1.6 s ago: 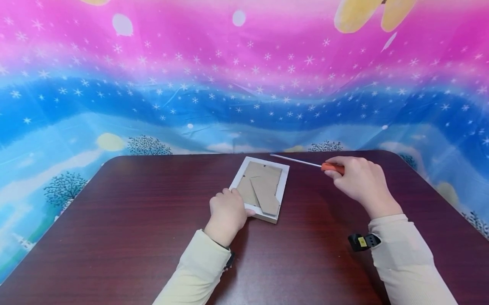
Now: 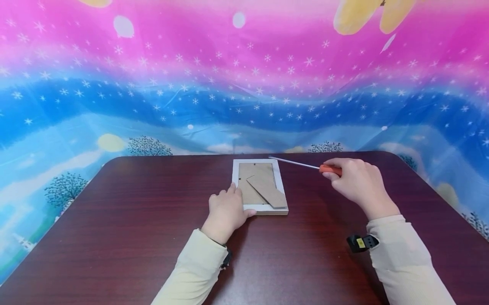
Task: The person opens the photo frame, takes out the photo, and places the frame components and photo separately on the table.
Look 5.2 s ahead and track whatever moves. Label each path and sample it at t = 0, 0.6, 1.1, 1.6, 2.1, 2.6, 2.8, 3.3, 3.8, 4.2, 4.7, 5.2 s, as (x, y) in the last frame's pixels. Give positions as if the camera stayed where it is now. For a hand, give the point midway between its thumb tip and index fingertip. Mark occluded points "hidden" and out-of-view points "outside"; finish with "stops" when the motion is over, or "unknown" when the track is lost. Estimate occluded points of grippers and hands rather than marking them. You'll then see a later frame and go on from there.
orange-handled screwdriver: (318, 168) (314, 169) (304, 174) (297, 180) (294, 183) (292, 183) (291, 183) (291, 182) (291, 179) (286, 170) (275, 162) (265, 159)
right hand: (330, 169) (327, 171) (314, 175) (306, 180) (302, 183) (300, 184) (300, 184) (301, 183) (300, 178) (298, 169) (291, 159) (283, 158)

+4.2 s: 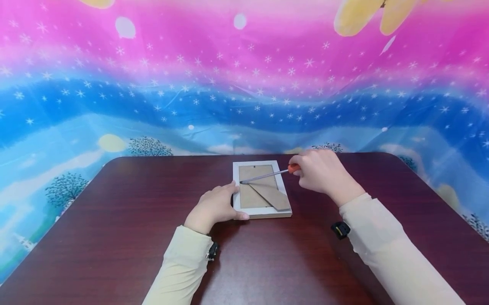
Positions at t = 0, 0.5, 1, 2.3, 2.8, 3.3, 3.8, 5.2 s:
orange-handled screwdriver: (287, 170) (276, 162) (266, 160) (288, 169) (275, 158) (257, 160) (244, 173) (248, 162)
right hand: (298, 169) (291, 160) (283, 158) (300, 167) (287, 155) (272, 156) (251, 162) (259, 154)

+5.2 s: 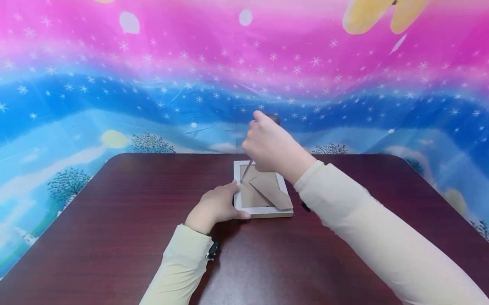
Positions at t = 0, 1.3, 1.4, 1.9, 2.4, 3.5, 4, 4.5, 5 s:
orange-handled screwdriver: (251, 162) (294, 174) (297, 175) (305, 174) (306, 171) (302, 171) stops
left hand: (248, 201) (248, 201) (248, 201) (248, 201) (251, 205) (243, 199) (247, 206) (254, 213) (262, 215)
right hand: (263, 154) (305, 172) (307, 173) (316, 173) (318, 172) (315, 171) stops

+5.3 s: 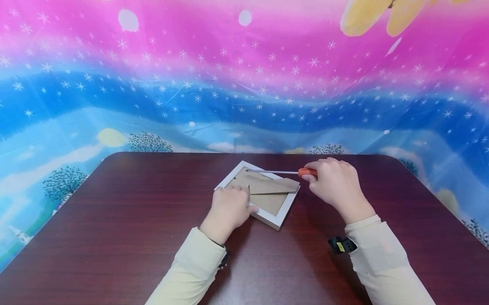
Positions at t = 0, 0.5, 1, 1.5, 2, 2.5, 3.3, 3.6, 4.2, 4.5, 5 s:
white photo frame: (258, 191) (257, 191) (258, 192) (262, 192) (269, 191) stops
orange-handled screwdriver: (297, 173) (296, 174) (295, 174) (295, 174) (295, 174) (295, 173) (305, 175) (305, 178) (302, 180) (301, 181) (299, 183)
left hand: (254, 203) (239, 195) (236, 198) (243, 208) (250, 213) (250, 208) (249, 199) stops

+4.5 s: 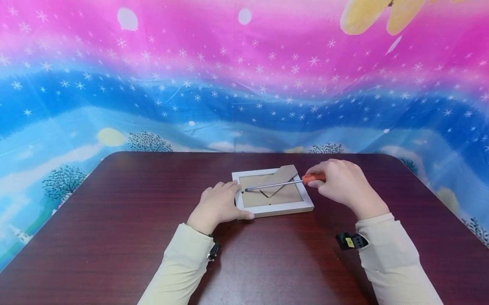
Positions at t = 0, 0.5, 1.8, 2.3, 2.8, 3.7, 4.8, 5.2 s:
orange-handled screwdriver: (301, 180) (299, 182) (285, 171) (267, 167) (284, 165) (285, 162) (259, 166) (248, 178)
right hand: (312, 179) (310, 180) (301, 167) (285, 162) (295, 161) (293, 159) (273, 159) (261, 167)

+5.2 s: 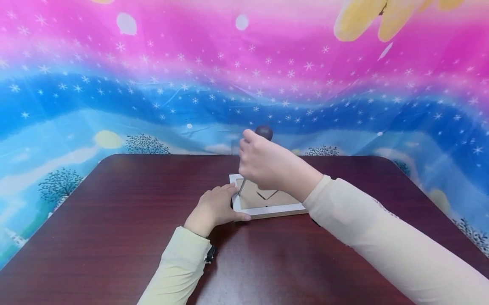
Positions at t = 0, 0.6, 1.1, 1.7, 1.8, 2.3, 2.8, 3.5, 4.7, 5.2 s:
orange-handled screwdriver: (245, 180) (243, 184) (266, 168) (289, 175) (291, 178) (295, 181) (302, 177) (315, 167) (313, 170) (312, 170)
left hand: (247, 203) (247, 202) (247, 203) (247, 203) (247, 203) (240, 205) (242, 206) (246, 215) (250, 201) (249, 203)
right hand: (258, 168) (257, 170) (278, 159) (299, 170) (302, 173) (304, 178) (310, 174) (326, 165) (324, 168) (323, 169)

